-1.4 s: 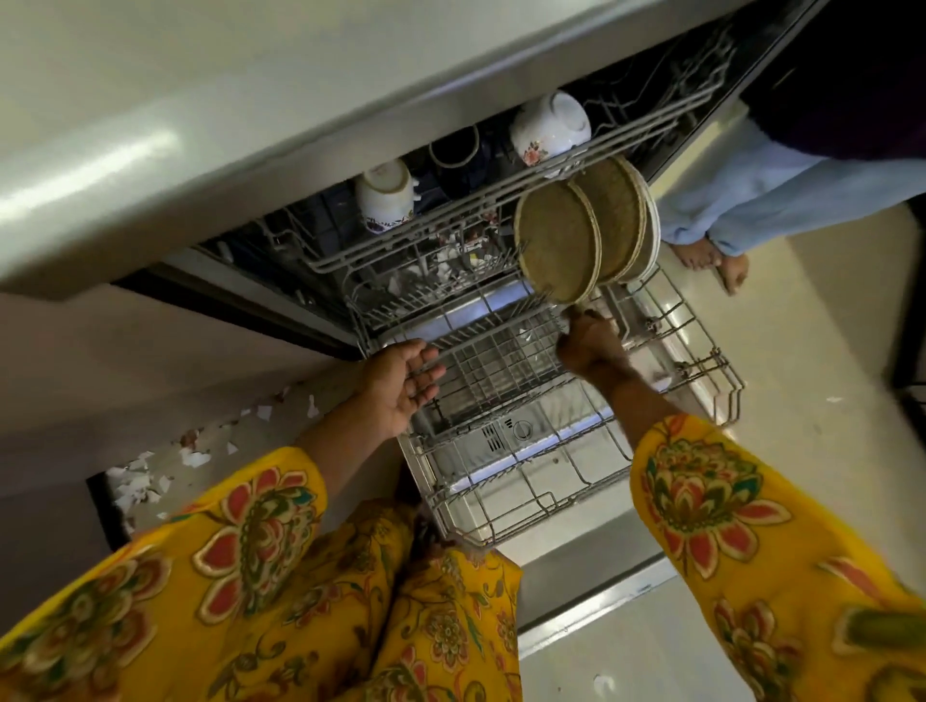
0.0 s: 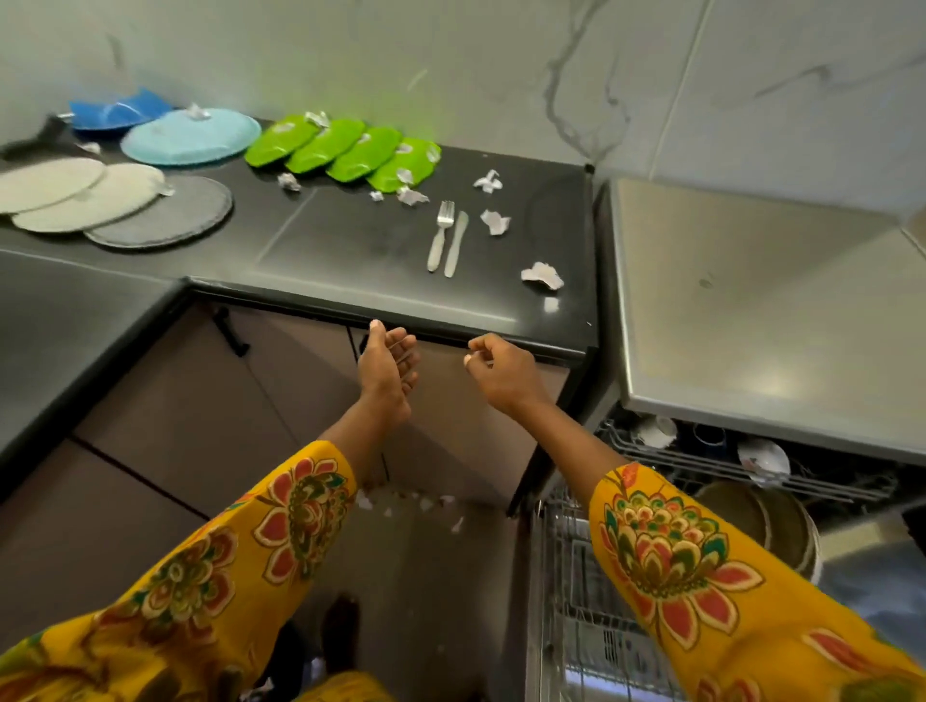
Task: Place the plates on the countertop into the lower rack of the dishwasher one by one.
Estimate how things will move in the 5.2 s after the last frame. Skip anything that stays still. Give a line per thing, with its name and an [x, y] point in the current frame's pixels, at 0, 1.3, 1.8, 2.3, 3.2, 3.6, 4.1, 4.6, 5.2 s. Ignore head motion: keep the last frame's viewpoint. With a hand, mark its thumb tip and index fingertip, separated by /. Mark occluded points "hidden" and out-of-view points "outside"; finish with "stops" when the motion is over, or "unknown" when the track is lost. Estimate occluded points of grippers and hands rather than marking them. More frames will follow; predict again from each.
grey speckled plate: [164, 213] [164, 213] [161, 211] [174, 212] [271, 249] [325, 281] [454, 337] [628, 473] [692, 587]
left hand: [380, 322]/[412, 331] [102, 212]/[121, 221] [88, 196]/[90, 231] [106, 216]/[103, 213] [196, 262]/[197, 248] [258, 286]/[259, 275] [381, 323]/[384, 310] [541, 422]/[545, 428] [609, 525]/[612, 523]
right hand: [470, 355]/[469, 349] [212, 226]/[237, 222] [197, 200]/[224, 185] [218, 191]/[233, 189] [326, 237]/[345, 229] [384, 277]/[384, 274] [537, 329]/[539, 337] [772, 467]/[739, 493] [806, 608]/[793, 625]

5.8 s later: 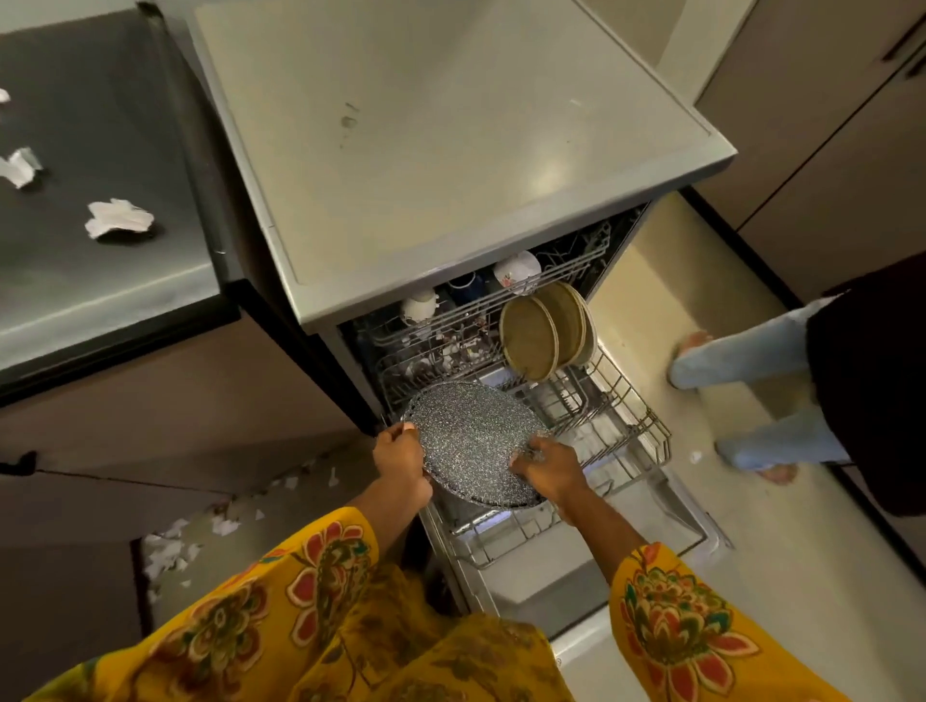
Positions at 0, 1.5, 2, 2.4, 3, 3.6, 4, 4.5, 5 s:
grey speckled plate: [475, 443] [514, 349] [507, 353] [507, 345] [509, 347] [509, 347] [509, 347] hidden hidden
left hand: [414, 430]/[413, 426] [448, 387]/[455, 382] [431, 406]/[438, 402] [434, 402]/[440, 399] [433, 398]/[440, 393] [312, 411]/[319, 419] outside outside outside
right hand: [505, 467]/[523, 449] [518, 351]/[523, 347] [511, 355]/[516, 334] [515, 362]/[522, 331] [496, 417]/[502, 374] [373, 440]/[385, 398] [49, 410]/[85, 354] outside outside

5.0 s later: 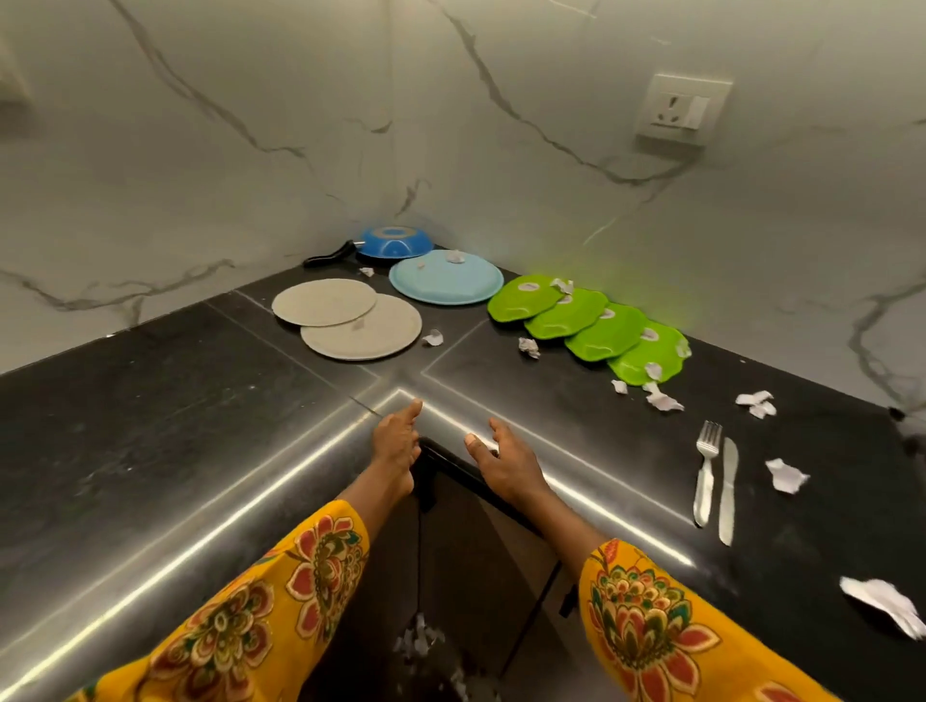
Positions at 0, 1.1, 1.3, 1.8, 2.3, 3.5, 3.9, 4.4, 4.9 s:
large cream plate: [363, 329] [365, 330] [366, 333] [370, 333] [376, 335] [536, 448] [667, 529] outside outside
left hand: [420, 400]/[423, 406] [352, 311]/[326, 329] [346, 320]/[300, 343] [346, 327]/[321, 341] [347, 327]/[320, 342] [467, 430]/[471, 430] [589, 482]/[597, 481] [828, 661]/[813, 649] outside
right hand: [464, 436]/[489, 415] [399, 329]/[419, 317] [399, 326]/[419, 318] [412, 320]/[425, 314] [416, 333]/[430, 320] [623, 471]/[632, 460] [789, 605]/[801, 582] outside outside

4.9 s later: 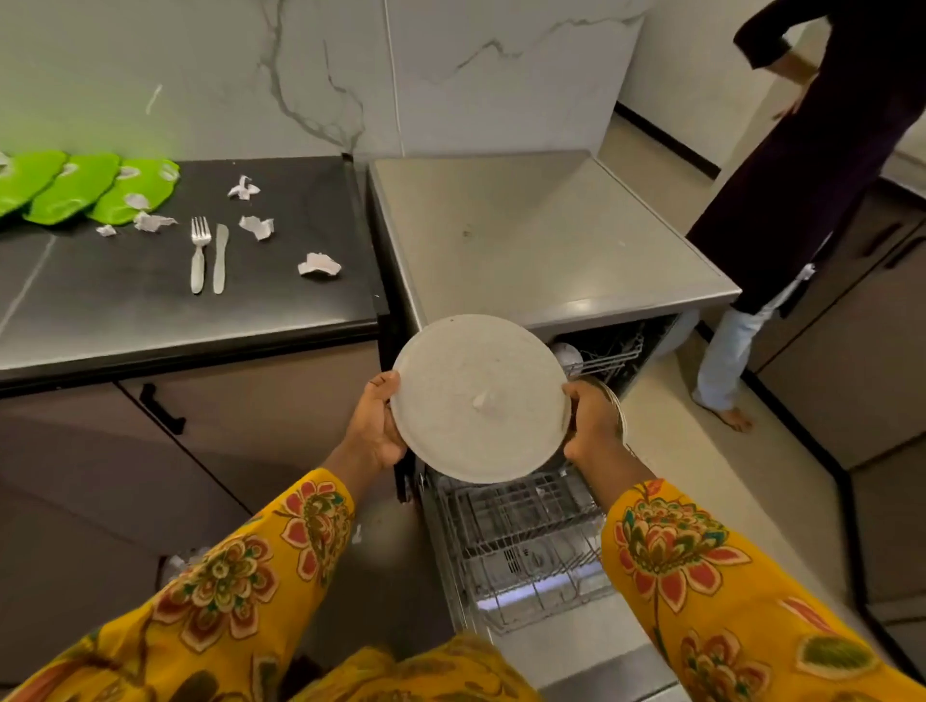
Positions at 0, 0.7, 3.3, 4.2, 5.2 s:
large cream plate: [480, 398] [503, 494] [499, 423] stops
left hand: [401, 379]/[409, 379] [446, 475]/[447, 461] [466, 458]/[468, 458] [461, 466]/[467, 463] [456, 449]/[463, 449]
right hand: [555, 386]/[557, 390] [554, 504]/[551, 503] [503, 455]/[506, 445] [501, 461]/[507, 449] [509, 479]/[507, 477]

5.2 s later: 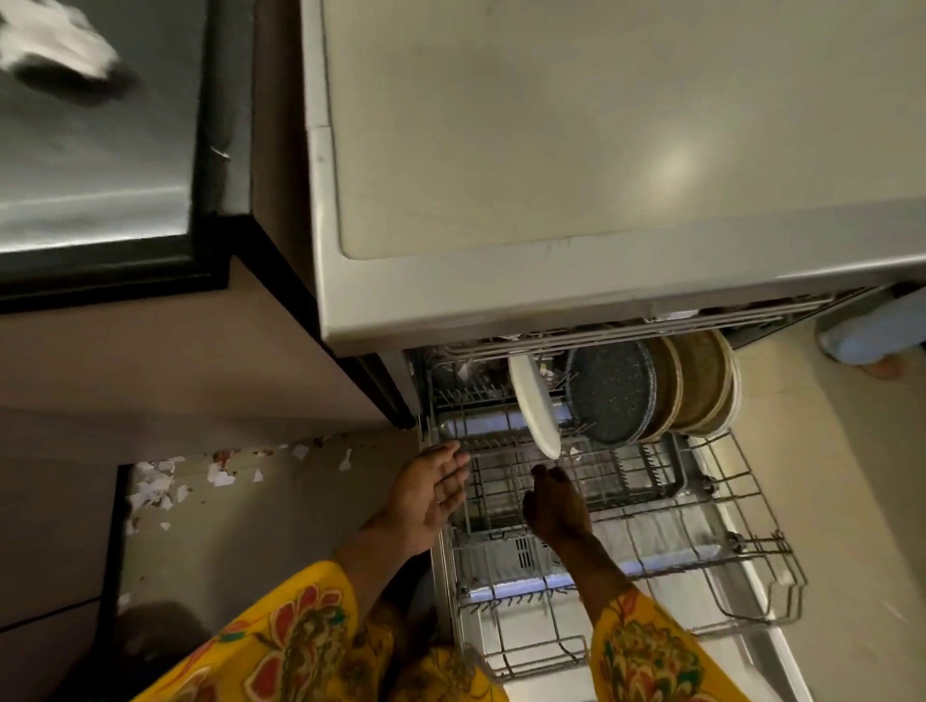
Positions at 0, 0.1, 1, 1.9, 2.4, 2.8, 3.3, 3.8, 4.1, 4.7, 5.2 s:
left hand: [449, 452]/[463, 443] [444, 455]/[460, 444] outside unknown
right hand: [534, 488]/[533, 476] [535, 509]/[535, 487] outside outside outside outside outside outside outside outside outside

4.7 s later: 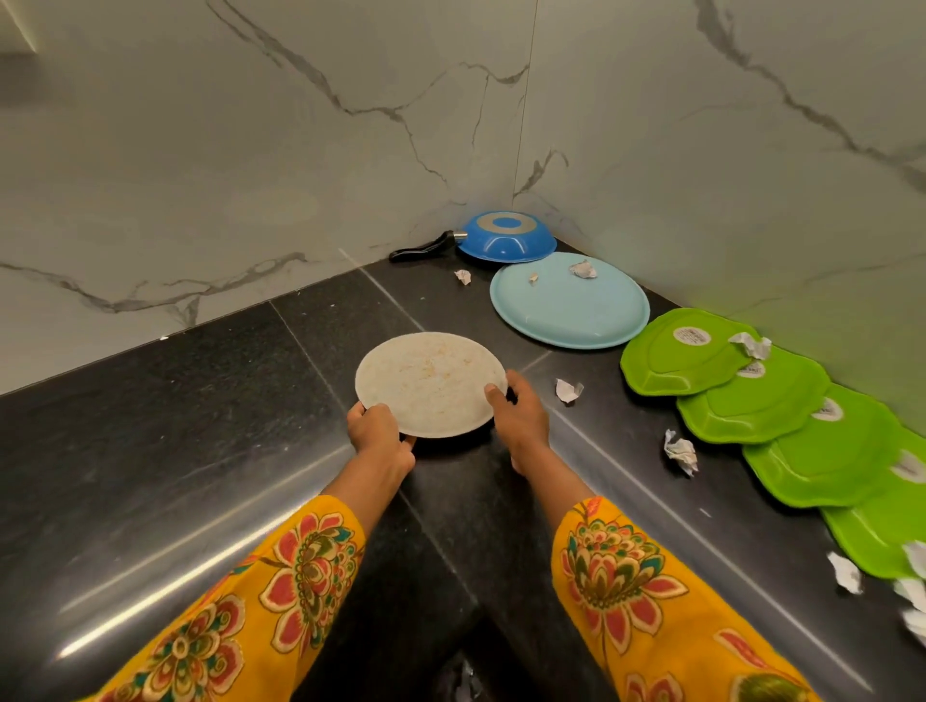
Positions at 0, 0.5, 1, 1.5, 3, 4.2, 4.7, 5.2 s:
small cream plate: [431, 384] [490, 523] outside outside hidden outside outside outside
left hand: [390, 414]/[375, 392] [404, 533]/[418, 505] outside outside outside outside outside outside
right hand: [488, 386]/[502, 374] [595, 535]/[582, 528] outside outside unknown

